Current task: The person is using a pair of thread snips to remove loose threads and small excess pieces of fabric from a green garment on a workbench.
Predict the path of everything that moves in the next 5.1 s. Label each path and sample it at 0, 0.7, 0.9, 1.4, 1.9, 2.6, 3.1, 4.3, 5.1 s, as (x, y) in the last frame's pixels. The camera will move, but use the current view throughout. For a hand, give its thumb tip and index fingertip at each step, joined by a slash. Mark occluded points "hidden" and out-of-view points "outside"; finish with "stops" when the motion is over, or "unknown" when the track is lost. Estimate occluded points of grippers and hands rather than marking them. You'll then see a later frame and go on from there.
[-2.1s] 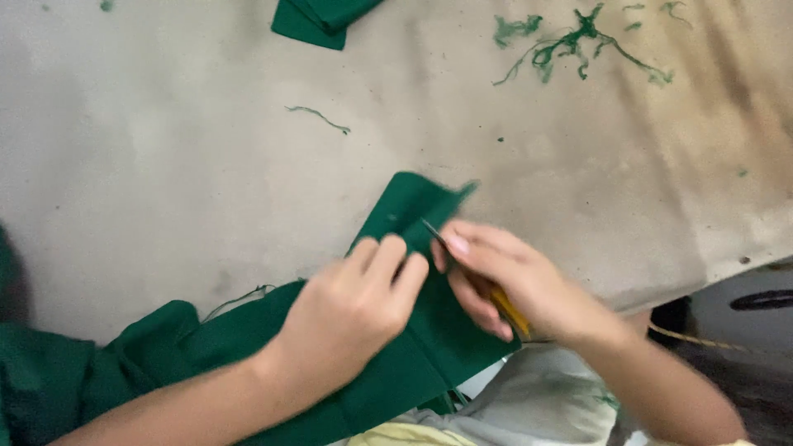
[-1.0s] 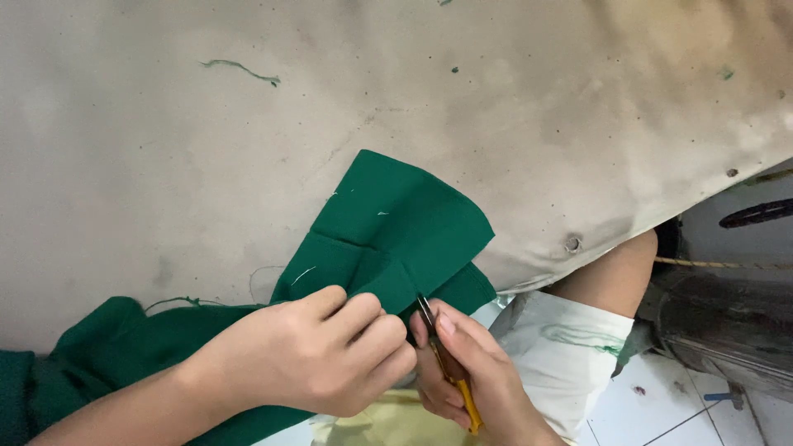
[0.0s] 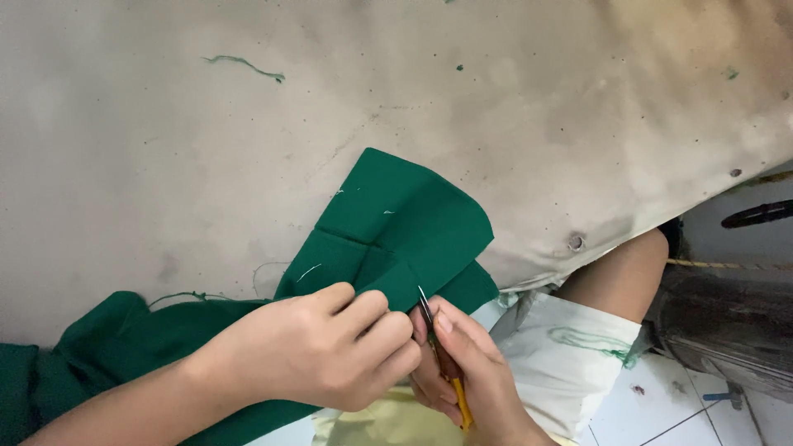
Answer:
green fabric garment piece: (363, 270) (363, 270) (363, 270) (364, 273) (362, 335) (263, 263) (288, 299) (281, 250) (282, 251)
yellow-handled thread snips: (446, 359) (449, 366) (446, 365) (443, 356) (458, 381) (547, 407) (508, 423) (451, 402) (450, 399)
left hand: (416, 348)/(381, 344) (415, 344)/(378, 343) (413, 339)/(372, 346) (419, 346)/(380, 346) (358, 261)/(324, 278) (475, 350)/(504, 293) (508, 287)/(502, 275) (515, 291)/(494, 284) (513, 292)/(492, 283)
right hand: (435, 313)/(421, 353) (442, 320)/(424, 353) (440, 320)/(421, 353) (436, 310)/(425, 354) (459, 339)/(434, 362) (558, 376)/(524, 378) (507, 383)/(477, 386) (445, 365)/(432, 395) (443, 361)/(433, 393)

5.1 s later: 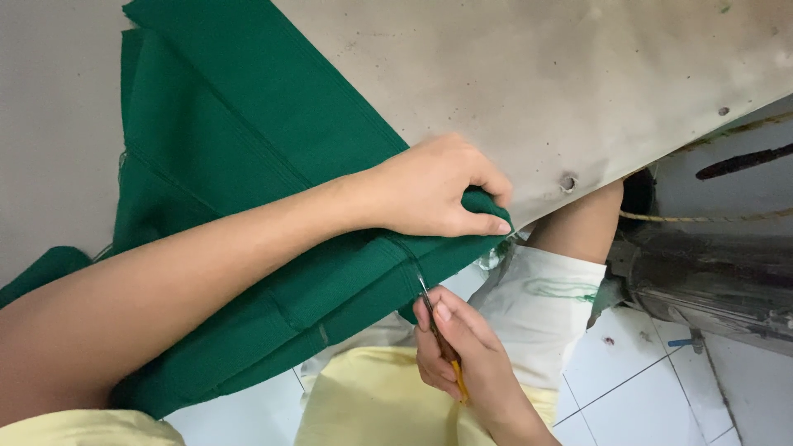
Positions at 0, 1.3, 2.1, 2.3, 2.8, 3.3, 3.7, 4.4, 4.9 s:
green fabric garment piece: (256, 192) (256, 191) (246, 230) (237, 245) (218, 143) (188, 61) (194, 86) (194, 109) (199, 102)
yellow-handled thread snips: (444, 339) (442, 335) (503, 244) (478, 227) outside (535, 38) stops
left hand: (507, 228)/(485, 221) (506, 226)/(484, 221) (302, 51)/(213, 1) (255, 65)/(192, 30) (324, 7)/outside (445, 133)/(434, 101) (459, 135)/(419, 92) (462, 127)/(419, 97) (462, 131)/(402, 91)
right hand: (435, 302)/(426, 335) (432, 298)/(424, 331) (468, 243)/(505, 217) (471, 223)/(481, 217) (477, 25)/outside (465, 146)/(463, 127) (402, 159)/(413, 176) (478, 195)/(473, 214) (420, 171)/(422, 183)

